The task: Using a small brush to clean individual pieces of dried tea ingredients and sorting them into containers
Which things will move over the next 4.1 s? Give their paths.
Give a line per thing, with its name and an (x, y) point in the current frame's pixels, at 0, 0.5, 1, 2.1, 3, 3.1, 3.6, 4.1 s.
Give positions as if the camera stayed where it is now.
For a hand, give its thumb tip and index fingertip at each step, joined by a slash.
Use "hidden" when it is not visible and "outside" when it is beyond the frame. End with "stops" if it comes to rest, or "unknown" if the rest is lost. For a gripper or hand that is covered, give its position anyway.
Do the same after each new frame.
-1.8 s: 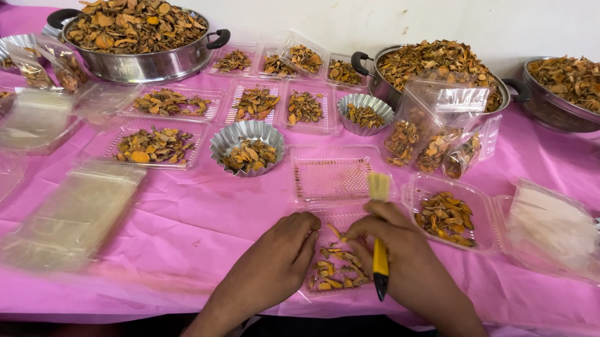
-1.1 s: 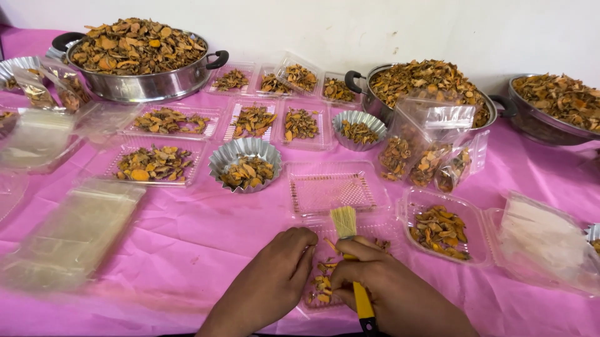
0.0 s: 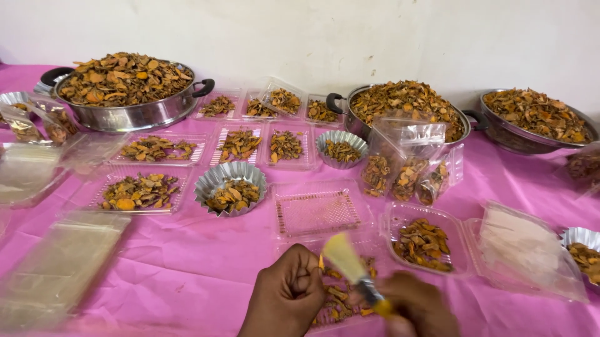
small yellow-handled brush: (367, 288) (381, 274) (361, 273) hidden (453, 240) (429, 260) (415, 278) (396, 279)
dried orange root sliver: (322, 262) (318, 264) (335, 274) hidden hidden hidden hidden hidden
left hand: (316, 279)/(309, 289) (315, 282)/(308, 289) (325, 274)/(330, 283) (318, 278)/(308, 289) (289, 278)/(291, 280) (290, 281)/(290, 285) (297, 280)/(292, 287) (296, 279)/(294, 284)
right hand: (386, 306)/(377, 280) (378, 286)/(358, 279) (342, 288)/(340, 277) unknown

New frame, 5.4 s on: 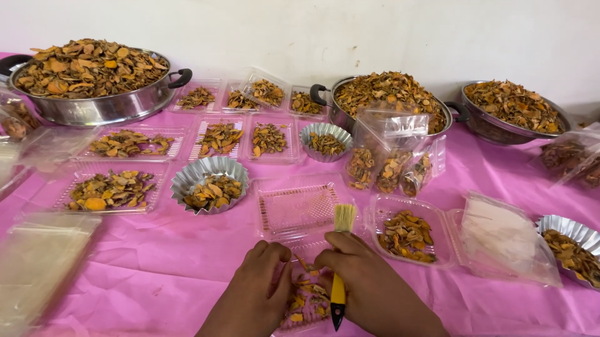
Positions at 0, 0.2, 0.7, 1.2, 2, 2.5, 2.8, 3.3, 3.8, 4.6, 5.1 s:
small yellow-handled brush: (340, 267) (334, 267) (359, 276) (359, 279) (345, 309) (348, 283) (353, 286) (367, 293) (362, 313) (442, 235) (328, 301)
dried orange root sliver: (305, 265) (300, 268) (321, 275) (323, 269) (309, 267) (317, 277) (324, 282) (311, 275) (310, 275) hidden hidden
left hand: (292, 271)/(292, 270) (290, 270)/(291, 274) (319, 279)/(322, 279) (318, 277)/(319, 285) (309, 274)/(304, 285) (312, 288)/(314, 291) (317, 281)/(319, 292) (315, 281)/(306, 291) (309, 284)/(303, 293) (282, 271)/(284, 280) (283, 274)/(285, 282)
right hand: (319, 277)/(316, 272) (318, 278)/(316, 279) (325, 276)/(325, 274) (329, 271)/(327, 268) (359, 303)/(342, 295) (322, 281)/(319, 271) (321, 290)/(327, 278) (356, 310)/(357, 280) (354, 308)/(345, 298) (419, 221)/(416, 222) (296, 313)/(297, 322)

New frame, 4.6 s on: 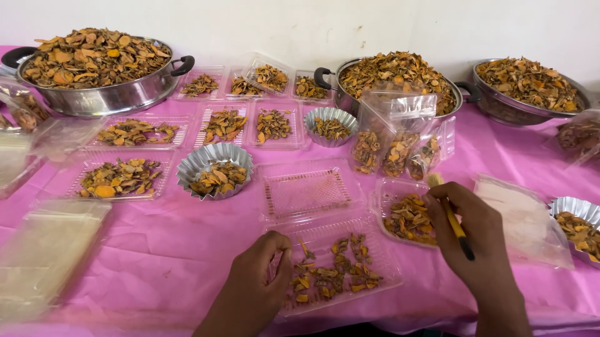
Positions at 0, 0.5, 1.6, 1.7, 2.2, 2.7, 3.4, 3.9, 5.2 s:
small yellow-handled brush: (451, 217) (334, 283) (382, 272) (384, 272) (388, 280) (382, 297) (354, 270) (373, 262) (376, 282)
small dried orange root chip: hidden hidden (334, 279) (335, 279) (338, 279) (326, 264) (325, 269) (336, 259) (310, 256)
left hand: (288, 255)/(291, 263) (290, 258)/(292, 265) (334, 276)/(332, 281) (336, 279)/(334, 276) (341, 286)/(333, 287) (323, 273)/(312, 281) (324, 274)/(323, 283) (328, 266)/(330, 273) (312, 264)/(307, 277)
right hand: (427, 204)/(424, 206) (302, 295)/(304, 303) (343, 279)/(343, 271) (347, 279)/(346, 273) (367, 302)/(352, 276) (376, 303)/(367, 290) (329, 280)/(329, 264) (343, 262)/(339, 258) (363, 276)/(364, 270)

